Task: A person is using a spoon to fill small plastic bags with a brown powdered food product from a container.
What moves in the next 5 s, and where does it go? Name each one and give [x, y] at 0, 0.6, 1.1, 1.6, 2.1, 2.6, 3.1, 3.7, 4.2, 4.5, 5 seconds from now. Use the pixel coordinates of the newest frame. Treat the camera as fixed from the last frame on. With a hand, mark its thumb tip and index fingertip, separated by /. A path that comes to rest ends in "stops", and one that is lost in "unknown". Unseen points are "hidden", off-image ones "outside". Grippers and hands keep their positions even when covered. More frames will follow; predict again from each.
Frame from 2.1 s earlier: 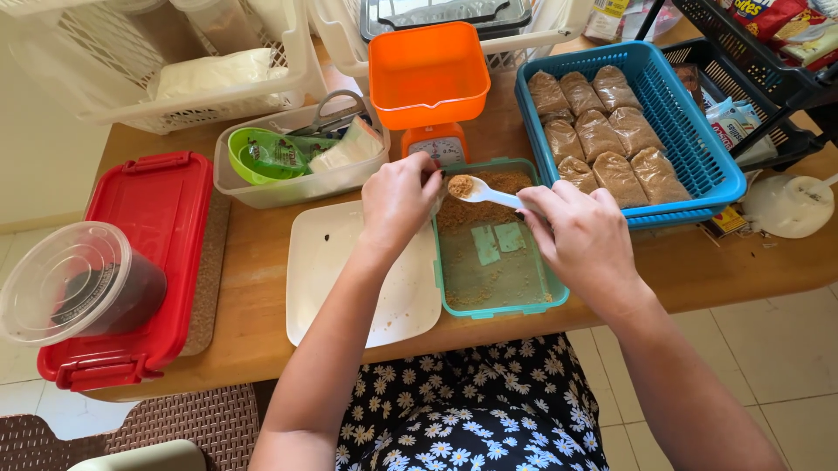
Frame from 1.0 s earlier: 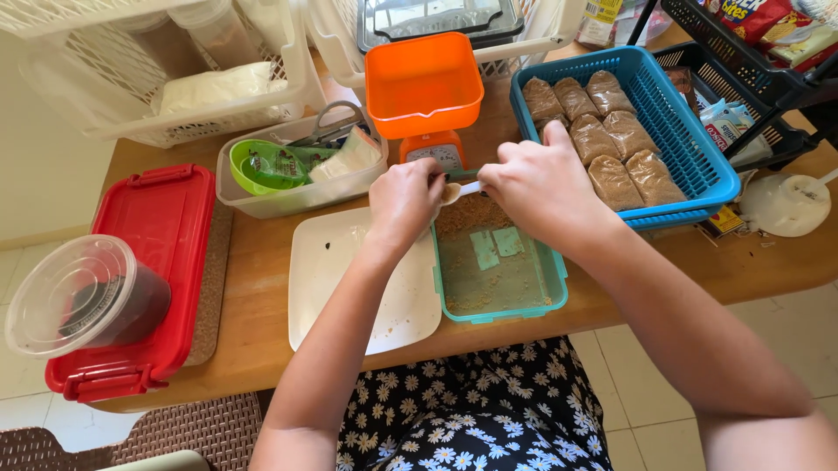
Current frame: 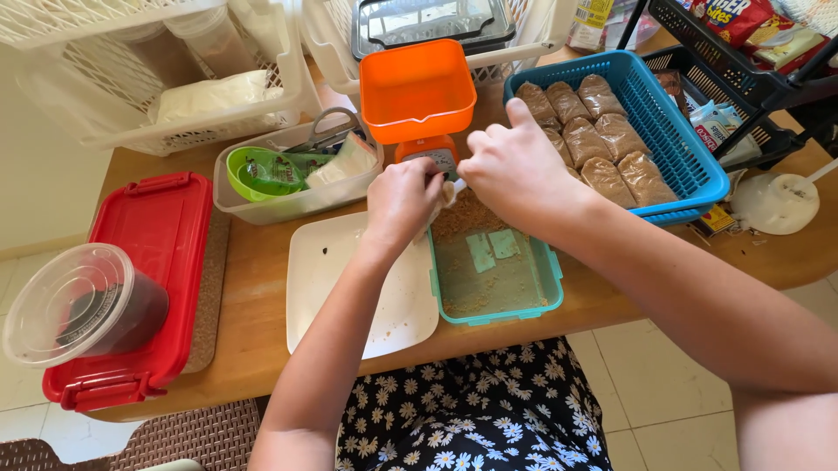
small white plastic spoon: [460, 184] [464, 182] [489, 244] [470, 236] [470, 233] [494, 225] [491, 204] [477, 196] [453, 189] [455, 183] [496, 211]
right hand: [477, 169]/[477, 170] [485, 173]/[484, 174] [504, 253]/[507, 249] [486, 247]/[484, 234] [485, 246]/[485, 238] [511, 244]/[508, 230] [514, 224]/[507, 209] [496, 197]/[497, 193] [474, 180]/[470, 178] [481, 169]/[480, 173] [520, 220]/[524, 221]

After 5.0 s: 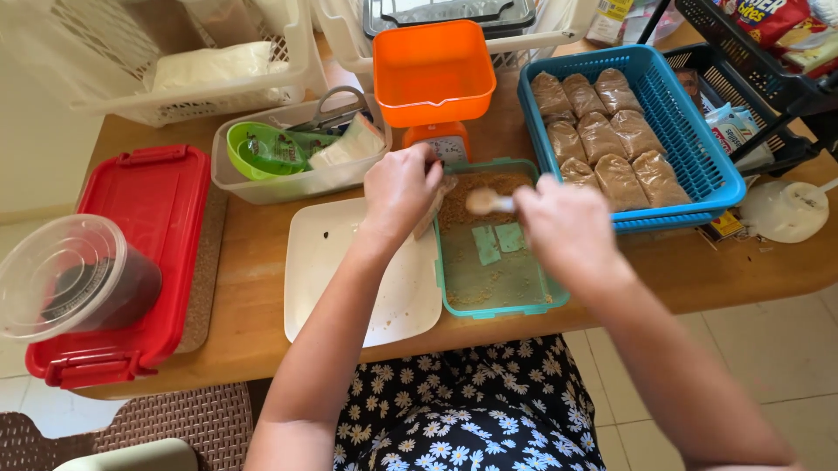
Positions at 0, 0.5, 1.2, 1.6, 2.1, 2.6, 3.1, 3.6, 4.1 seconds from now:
small white plastic spoon: [505, 204] [479, 223] [499, 219] [502, 192] [476, 181] [457, 175] [505, 213] [470, 233] [473, 224]
right hand: [530, 215]/[534, 216] [495, 233]/[493, 228] [517, 241]/[512, 224] [520, 214]/[515, 198] [498, 176]/[498, 178] [476, 161]/[469, 161] [524, 224]/[525, 220] [480, 246]/[483, 247] [484, 235]/[485, 229]

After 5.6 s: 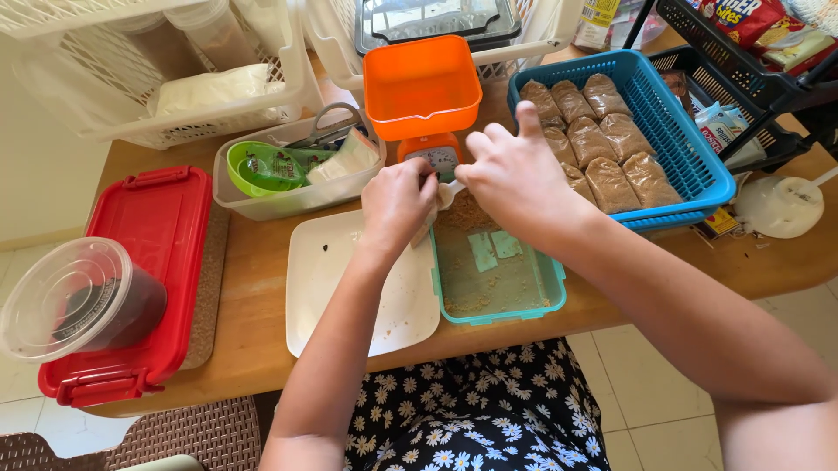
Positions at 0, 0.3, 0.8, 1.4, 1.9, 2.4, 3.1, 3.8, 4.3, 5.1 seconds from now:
small white plastic spoon: [457, 186] [453, 182] [501, 238] [470, 228] [486, 223] [486, 195] [447, 180] [526, 243] [530, 268] [529, 283]
small clear plastic bag: [428, 220] [425, 217] [427, 217] [427, 217] [428, 215] [426, 220] [421, 216] [382, 182] [350, 60] [446, 70]
left hand: [431, 177]/[431, 178] [427, 176]/[427, 176] [427, 177]/[428, 178] [427, 177]/[428, 178] [428, 178]/[429, 179] [431, 178]/[430, 178] [419, 177]/[421, 176] [357, 138]/[365, 141] outside outside/[438, 11]
right hand: [479, 174]/[472, 175] [480, 172]/[470, 170] [518, 249]/[523, 250] [486, 237]/[486, 237] [501, 240]/[499, 230] [508, 208]/[504, 197] [469, 164]/[463, 166] [542, 247]/[547, 236] [539, 274]/[553, 261] [546, 290]/[555, 259]

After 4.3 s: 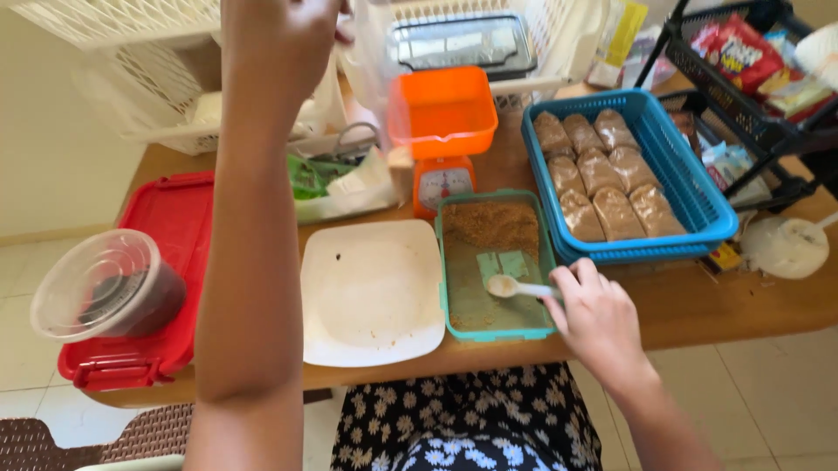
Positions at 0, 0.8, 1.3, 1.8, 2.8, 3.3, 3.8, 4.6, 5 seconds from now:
small white plastic spoon: [534, 289] [533, 303] [533, 304] [531, 303] [527, 299] [579, 129] [539, 81] [493, 56] [488, 67]
small clear plastic bag: [380, 85] [465, 98] [465, 104] [465, 101] [460, 104] [474, 106] [478, 111] [462, 96] [462, 101]
left hand: outside [459, 35]/[460, 46] [460, 44]/[459, 60] [466, 49]/[462, 58] [443, 60]/[447, 69] [470, 69]/[478, 74] [478, 64]/[486, 72] [485, 12]/outside [462, 73]/[470, 79]
right hand: [544, 296]/[557, 284] [549, 311]/[559, 281] [551, 313]/[560, 282] [552, 318]/[559, 299] [549, 314]/[554, 312] [640, 150]/[623, 140] [569, 70]/[576, 79] [510, 33]/[534, 53] [503, 35]/[524, 54]

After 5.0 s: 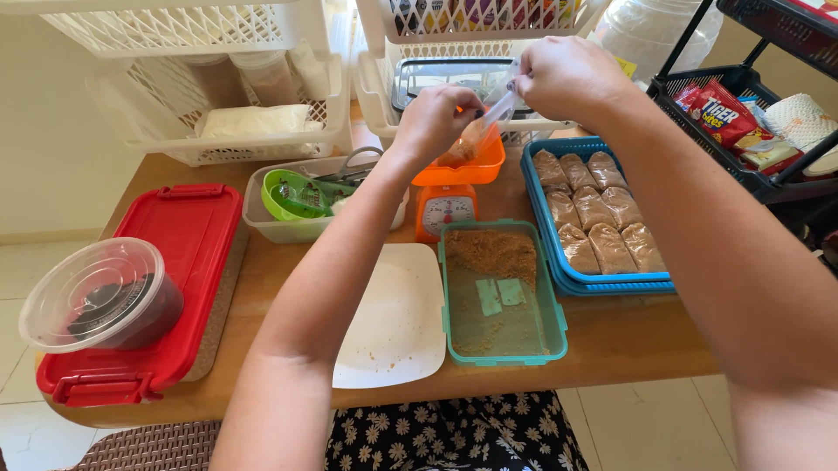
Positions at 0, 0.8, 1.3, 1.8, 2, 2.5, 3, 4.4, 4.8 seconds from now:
small white plastic spoon: [501, 106] [511, 119] [546, 111] [573, 96] [580, 102] [614, 92] [599, 188] [624, 222] [630, 185]
small clear plastic bag: [474, 135] [477, 137] [486, 139] [484, 134] [486, 134] [493, 128] [445, 114] [463, 146] [463, 147]
left hand: [476, 109]/[482, 115] [481, 105]/[489, 109] [484, 111]/[492, 115] [471, 116]/[483, 122] [471, 119]/[483, 125] [473, 132]/[480, 141] [433, 73]/[448, 76] [576, 149]/[561, 128] [538, 137]/[541, 139]
right hand: [518, 79]/[535, 97] [533, 99]/[531, 125] [593, 85]/[567, 101] [624, 74]/[593, 85] [637, 82]/[605, 92] [686, 74]/[651, 82] [665, 176]/[628, 180] [684, 220]/[654, 218] [699, 184]/[666, 182]

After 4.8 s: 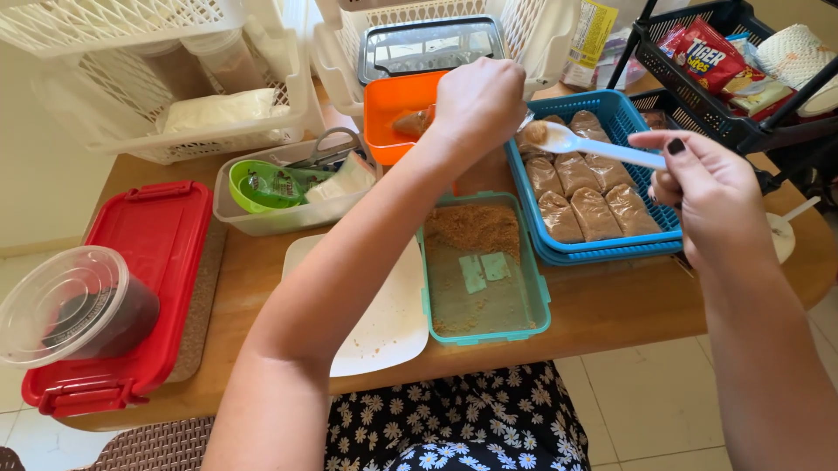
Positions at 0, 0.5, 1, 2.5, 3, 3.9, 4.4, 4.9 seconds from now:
small white plastic spoon: [600, 148] [582, 121] [499, 61] [552, 93] [499, 72] [539, 81] [572, 92] [557, 161]
small clear plastic bag: [426, 120] [419, 120] [481, 75] [469, 108] [449, 104] [467, 97] [428, 92] [396, 75]
left hand: [503, 102]/[508, 105] [506, 90]/[509, 99] [473, 29]/[471, 40] [425, 73]/[434, 83] [422, 70]/[429, 71] [457, 122]/[455, 74] [428, 69]/[431, 76] [394, 17]/[397, 25]
right hand: [671, 141]/[637, 141] [645, 104]/[606, 111] [525, 22]/[509, 36] [595, 71]/[567, 68] [534, 47]/[512, 41] [591, 64]/[564, 59] [641, 87]/[609, 75] [620, 160]/[591, 143]

